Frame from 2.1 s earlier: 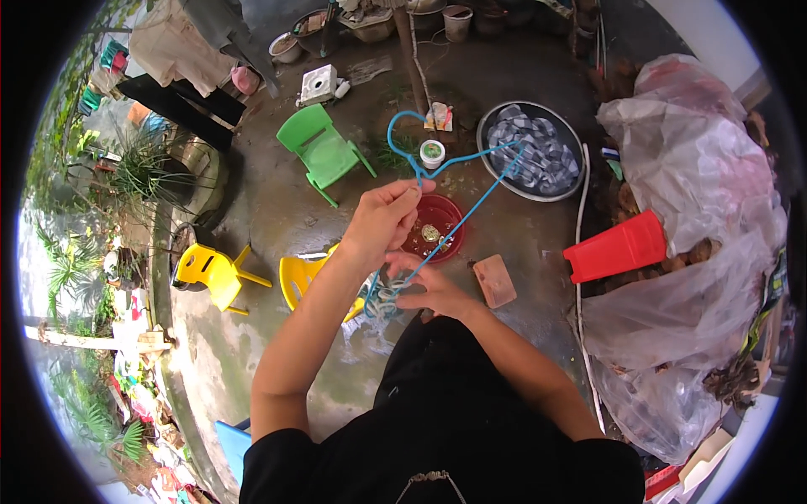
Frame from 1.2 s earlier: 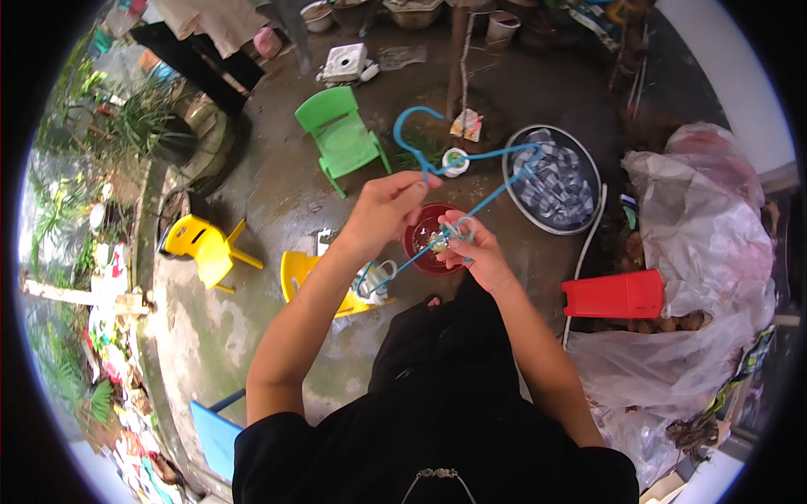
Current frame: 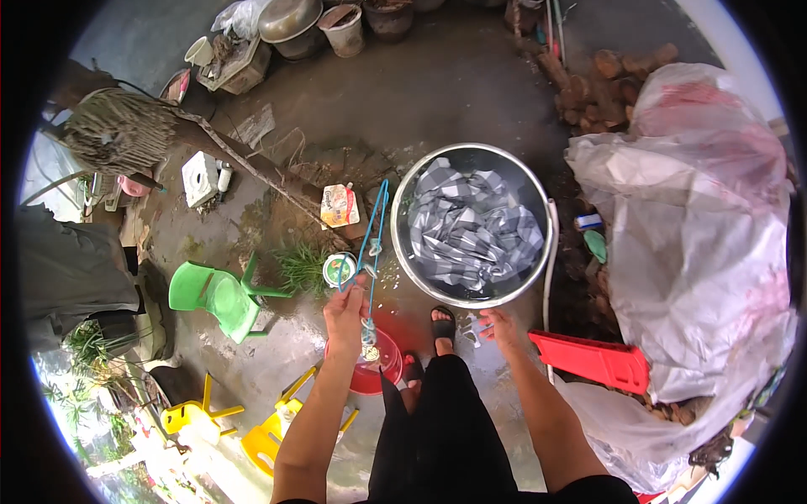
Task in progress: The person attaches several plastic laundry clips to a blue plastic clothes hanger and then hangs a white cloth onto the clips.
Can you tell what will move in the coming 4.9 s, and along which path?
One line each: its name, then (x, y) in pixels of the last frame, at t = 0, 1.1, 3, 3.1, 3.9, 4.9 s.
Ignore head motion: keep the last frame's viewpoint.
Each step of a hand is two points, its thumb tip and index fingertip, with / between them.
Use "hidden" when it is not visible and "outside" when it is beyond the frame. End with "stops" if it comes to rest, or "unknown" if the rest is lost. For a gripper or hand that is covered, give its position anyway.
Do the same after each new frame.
blue plastic hanger with clips: (371, 252) (367, 258) (332, 344) (322, 348) outside outside
left hand: (356, 288)/(363, 280) (353, 263)/(357, 258) (315, 373)/(325, 366) (305, 379)/(316, 372) outside outside
right hand: (489, 311)/(482, 311) (438, 264)/(434, 262) (413, 263)/(405, 251) (400, 261)/(390, 246) (329, 477)/(316, 470) (316, 419)/(315, 414)

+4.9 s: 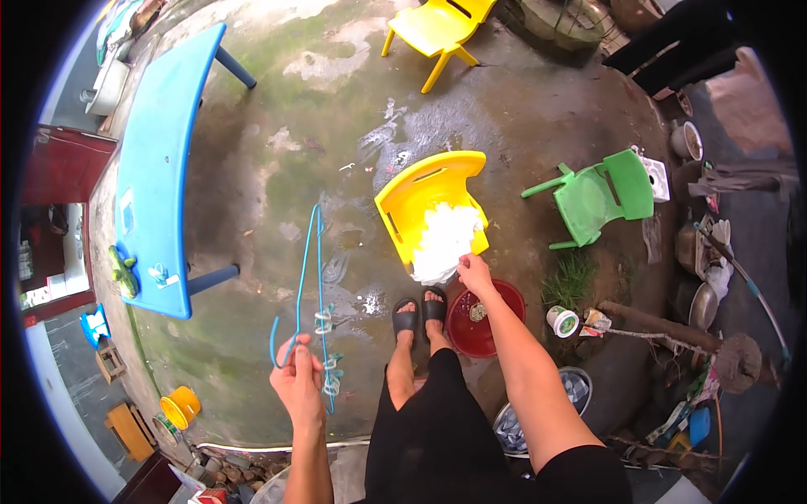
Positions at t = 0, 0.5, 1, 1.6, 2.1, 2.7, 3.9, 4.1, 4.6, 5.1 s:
blue plastic hanger with clips: (310, 309) (330, 308) (322, 308) (306, 322) (283, 318) (131, 358) (104, 431) (114, 434) (114, 433) (146, 412)
white sock: (448, 237) (448, 238) (471, 227) (478, 223) (374, 386) (209, 358) (215, 378) (228, 395) (257, 442) (222, 452)
left hand: (302, 345)/(307, 337) (325, 347)/(329, 340) (319, 348)/(323, 338) (312, 359)/(312, 353) (325, 350)/(294, 313) (138, 357)/(134, 351) (86, 433)/(98, 428) (106, 441)/(122, 441) (107, 443)/(94, 399) (175, 433)/(126, 390)
right hand: (460, 264)/(461, 259) (472, 227)/(476, 221) (508, 214)/(508, 213) (514, 208)/(518, 185) (493, 281)/(465, 164) (433, 119)/(370, 96) (190, 331)/(165, 284) (174, 334)/(157, 308) (188, 358)/(176, 339) (182, 417)/(165, 382)

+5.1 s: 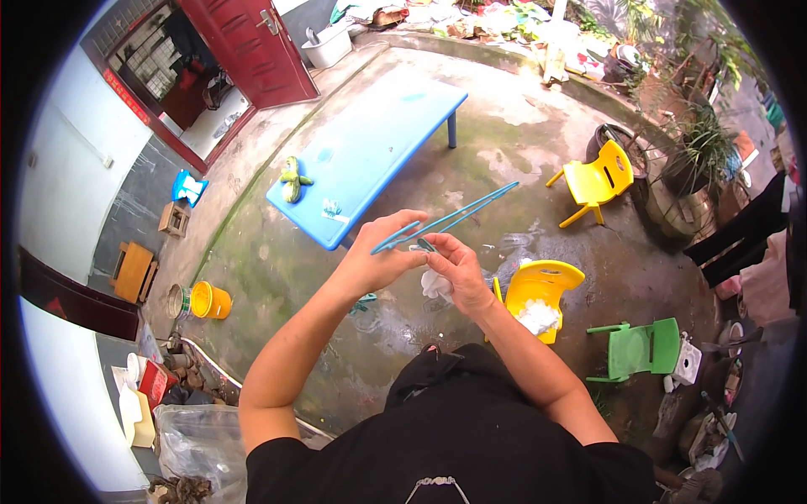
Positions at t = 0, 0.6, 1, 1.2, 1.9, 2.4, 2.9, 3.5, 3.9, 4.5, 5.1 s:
blue plastic hanger with clips: (422, 233) (429, 221) (428, 222) (427, 224) (434, 227) (414, 222) (423, 205) (427, 212) (424, 190) (441, 238) (422, 240)
white sock: (436, 285) (448, 297) (466, 279) (482, 294) (452, 277) (473, 280) (457, 281) (429, 270) (463, 269) (458, 284) (465, 288)
left hand: (426, 255)/(425, 216) (427, 248)/(427, 218) (416, 234)/(413, 218) (417, 236)/(410, 227) (424, 238)/(413, 230) (415, 216)/(416, 222) (431, 193)/(432, 204) (435, 197)/(441, 200) (412, 190)/(425, 203) (433, 225)/(438, 240) (407, 229)/(411, 247)
right hand: (429, 255)/(425, 238) (448, 249)/(437, 228) (470, 262)/(460, 233) (481, 256)/(475, 245) (459, 227)/(460, 219) (460, 245)/(459, 235) (461, 253)/(457, 245) (434, 239)/(424, 229) (504, 253)/(505, 234) (466, 351)/(466, 344) (521, 336)/(525, 339)

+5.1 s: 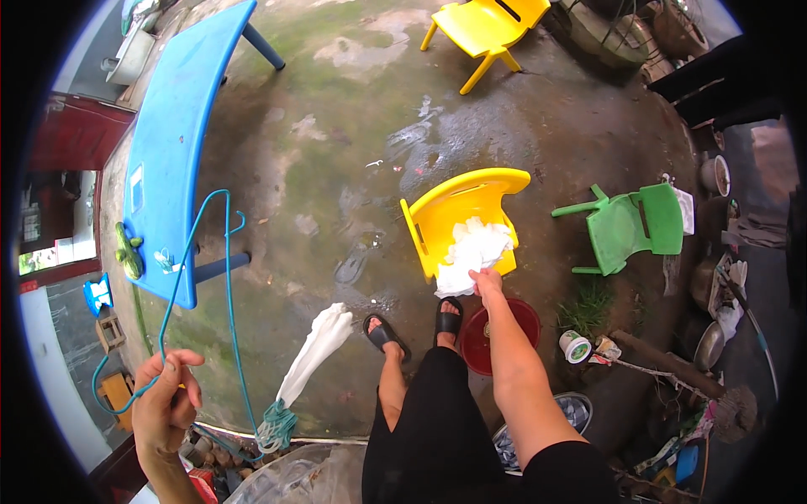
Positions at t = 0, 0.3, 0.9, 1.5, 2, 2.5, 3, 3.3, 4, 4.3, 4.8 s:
blue plastic hanger with clips: (202, 334) (211, 335) (212, 345) (79, 354) (71, 367) hidden hidden hidden hidden hidden hidden
white sock: (315, 350) (334, 351) (316, 373) (271, 434) (273, 453) (235, 484) (215, 461) (232, 457) (271, 492) (245, 464) (268, 475)
white cloth: (474, 255) (467, 265) (427, 347) hidden hidden hidden hidden hidden hidden hidden hidden
left hand: (166, 351)/(194, 360) (176, 358)/(206, 364) (189, 360)/(219, 362) (89, 371)/(99, 359) (72, 396)/(97, 372) unknown
right hand: (470, 269)/(477, 267) (473, 260)/(483, 259) (488, 243)/(498, 237) (169, 437)/(75, 349) unknown

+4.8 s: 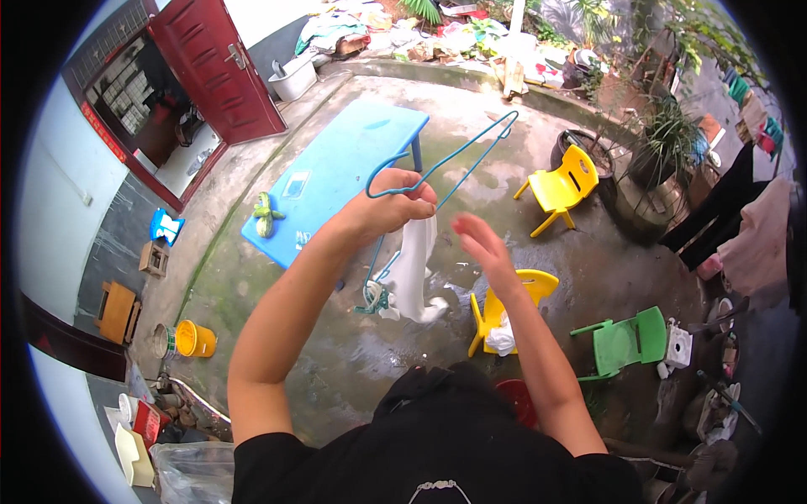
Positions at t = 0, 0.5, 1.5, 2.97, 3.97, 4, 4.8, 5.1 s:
blue plastic hanger with clips: (422, 195) (363, 184) (379, 172) (379, 190) (392, 201) (395, 203) (420, 203) (426, 207)
white sock: (431, 310) (393, 340) (376, 313) (392, 335) stops
white cloth: (414, 262) (441, 296) (458, 296) (419, 307) (400, 307) (399, 306) (464, 296) (452, 296)
left hand: (432, 209)/(428, 203) (368, 160)/(383, 176) (371, 171)/(384, 188) (352, 190)/(366, 199) (371, 227)/(356, 224) (377, 239)/(364, 231) (400, 252)/(395, 237) (405, 251)/(392, 241)
right hand: (463, 246)/(462, 223) (420, 264)/(417, 251) (369, 311)/(356, 289) (410, 264)/(408, 258) (402, 263)/(397, 274) (406, 260)/(400, 274) (450, 269)/(454, 242) (455, 270)/(454, 250)

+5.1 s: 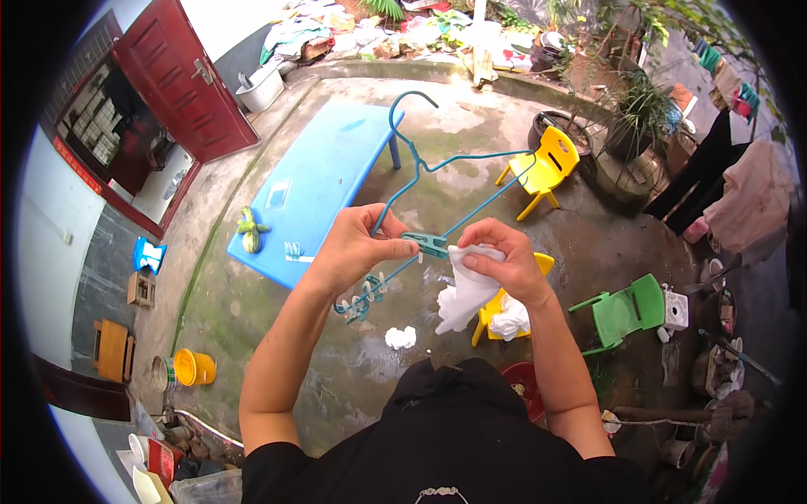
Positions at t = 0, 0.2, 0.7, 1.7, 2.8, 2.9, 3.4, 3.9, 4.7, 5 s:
blue plastic hanger with clips: (431, 202) (435, 207) (452, 213) (489, 203) (501, 149) (510, 155) (481, 131) (453, 146) (460, 153) (457, 154)
white cloth: (468, 287) (465, 281) (475, 280) (507, 280) (511, 282) (501, 282) (455, 255) (488, 269) (444, 273) (487, 279)
left hand: (415, 249)/(400, 240) (419, 253)/(403, 243) (438, 251)/(426, 236) (483, 241)/(471, 234) (463, 144)/(476, 143) (475, 139)/(487, 137) (458, 117)/(469, 116) (425, 141)/(440, 142) (424, 148)/(439, 151) (419, 138)/(438, 140)
right hand: (467, 261)/(464, 241) (457, 262)/(455, 240) (470, 248)/(465, 229) (510, 235)/(517, 224) (517, 253)/(513, 242) (513, 256)/(509, 245) (482, 253)/(484, 236) (491, 232)/(491, 226) (488, 212)/(474, 206) (492, 225)/(484, 217)

